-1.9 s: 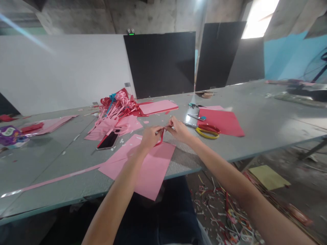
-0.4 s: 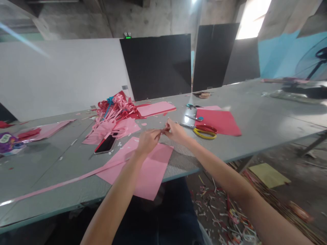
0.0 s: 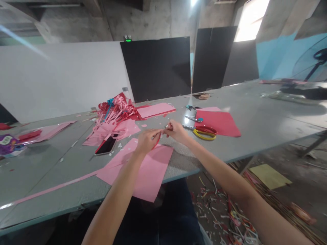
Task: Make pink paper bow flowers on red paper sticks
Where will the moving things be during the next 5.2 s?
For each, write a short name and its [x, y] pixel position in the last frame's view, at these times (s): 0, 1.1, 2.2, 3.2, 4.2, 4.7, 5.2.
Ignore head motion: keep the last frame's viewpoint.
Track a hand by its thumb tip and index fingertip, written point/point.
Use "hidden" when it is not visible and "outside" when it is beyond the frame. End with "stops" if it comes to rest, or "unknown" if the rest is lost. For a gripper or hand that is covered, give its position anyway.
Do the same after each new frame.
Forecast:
long pink paper strip: [88, 176] [86, 177] [86, 174] [85, 172] [83, 173] [178, 137] [193, 145]
left hand: [159, 133]/[163, 132] [155, 137]/[162, 129] [157, 131]/[156, 133] [155, 132]/[155, 135] [160, 131]/[159, 137] unknown
right hand: [163, 131]/[169, 128] [162, 130]/[165, 131] [162, 128]/[163, 129] [160, 127]/[161, 129] [163, 126]/[164, 128] [243, 99]/[243, 103] [246, 98]/[248, 97]

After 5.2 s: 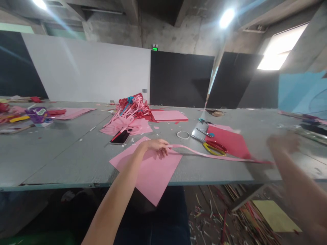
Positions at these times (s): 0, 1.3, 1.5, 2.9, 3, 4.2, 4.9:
long pink paper strip: [204, 155] [222, 158] [222, 158] [220, 158] [220, 158] [221, 158] [230, 160]
left hand: [171, 150]/[172, 153] [168, 133]/[168, 134] [167, 133]/[168, 136] [169, 137]/[167, 141] [169, 137]/[167, 141] [151, 130]/[152, 131] [164, 130]/[162, 131]
right hand: [265, 123]/[267, 122] [172, 131]/[171, 135] [172, 132]/[170, 136] [172, 136]/[170, 139] [172, 136]/[170, 139] [178, 129]/[173, 127] [171, 134]/[170, 130]

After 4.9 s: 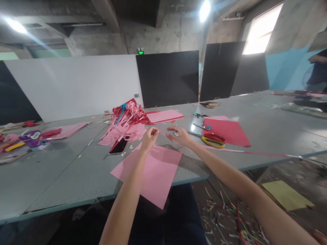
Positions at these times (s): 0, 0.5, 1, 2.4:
left hand: [159, 132]/[158, 133] [144, 135]/[144, 133] [119, 144]/[118, 144] unknown
right hand: [167, 135]/[166, 131] [169, 134]/[169, 136] [167, 137]/[167, 140] [167, 131]/[171, 135]

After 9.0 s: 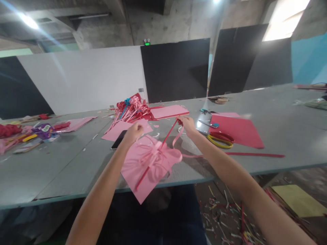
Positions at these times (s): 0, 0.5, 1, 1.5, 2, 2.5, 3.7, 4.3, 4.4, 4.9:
long pink paper strip: [199, 156] [201, 156] [208, 157] [205, 161] [197, 166] [197, 171] [200, 166] stops
pink looped paper bow: [154, 158] [154, 143] [123, 133] [112, 137] stops
red paper stick: [157, 154] [162, 135] [174, 119] [179, 177] [151, 190] [146, 179] [156, 179] [162, 182] stops
left hand: [144, 130]/[145, 131] [150, 145]/[152, 147] [114, 139]/[115, 142] [128, 134]/[129, 138] [155, 151]/[150, 147] [147, 169]/[146, 165] unknown
right hand: [178, 118]/[178, 120] [186, 116]/[185, 118] [206, 112]/[205, 114] [171, 121]/[173, 125] [153, 147]/[153, 151] [149, 165]/[151, 167] [165, 126]/[169, 132] stops

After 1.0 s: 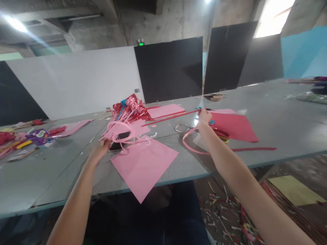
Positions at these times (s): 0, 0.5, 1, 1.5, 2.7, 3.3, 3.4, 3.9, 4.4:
long pink paper strip: [205, 153] [201, 157] [193, 163] [194, 167] [197, 163] stops
pink looped paper bow: [121, 134] [109, 139] stops
red paper stick: [171, 118] [177, 175] [149, 189] [145, 178] [154, 178] [161, 180] stops
left hand: [112, 140]/[113, 144] [126, 135]/[127, 139] [152, 150]/[147, 146] [145, 168]/[145, 165] unknown
right hand: [202, 109]/[200, 111] [167, 120]/[170, 124] [150, 146]/[151, 150] [147, 164]/[149, 166] [162, 126]/[166, 131] stops

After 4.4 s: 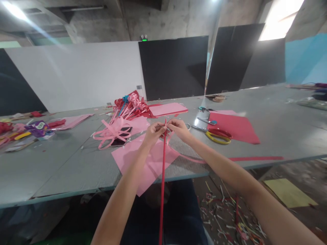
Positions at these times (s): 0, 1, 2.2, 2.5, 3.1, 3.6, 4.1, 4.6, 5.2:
red paper stick: [163, 177] [156, 178] [156, 176] [154, 176] [146, 177] [157, 176] [149, 175] stops

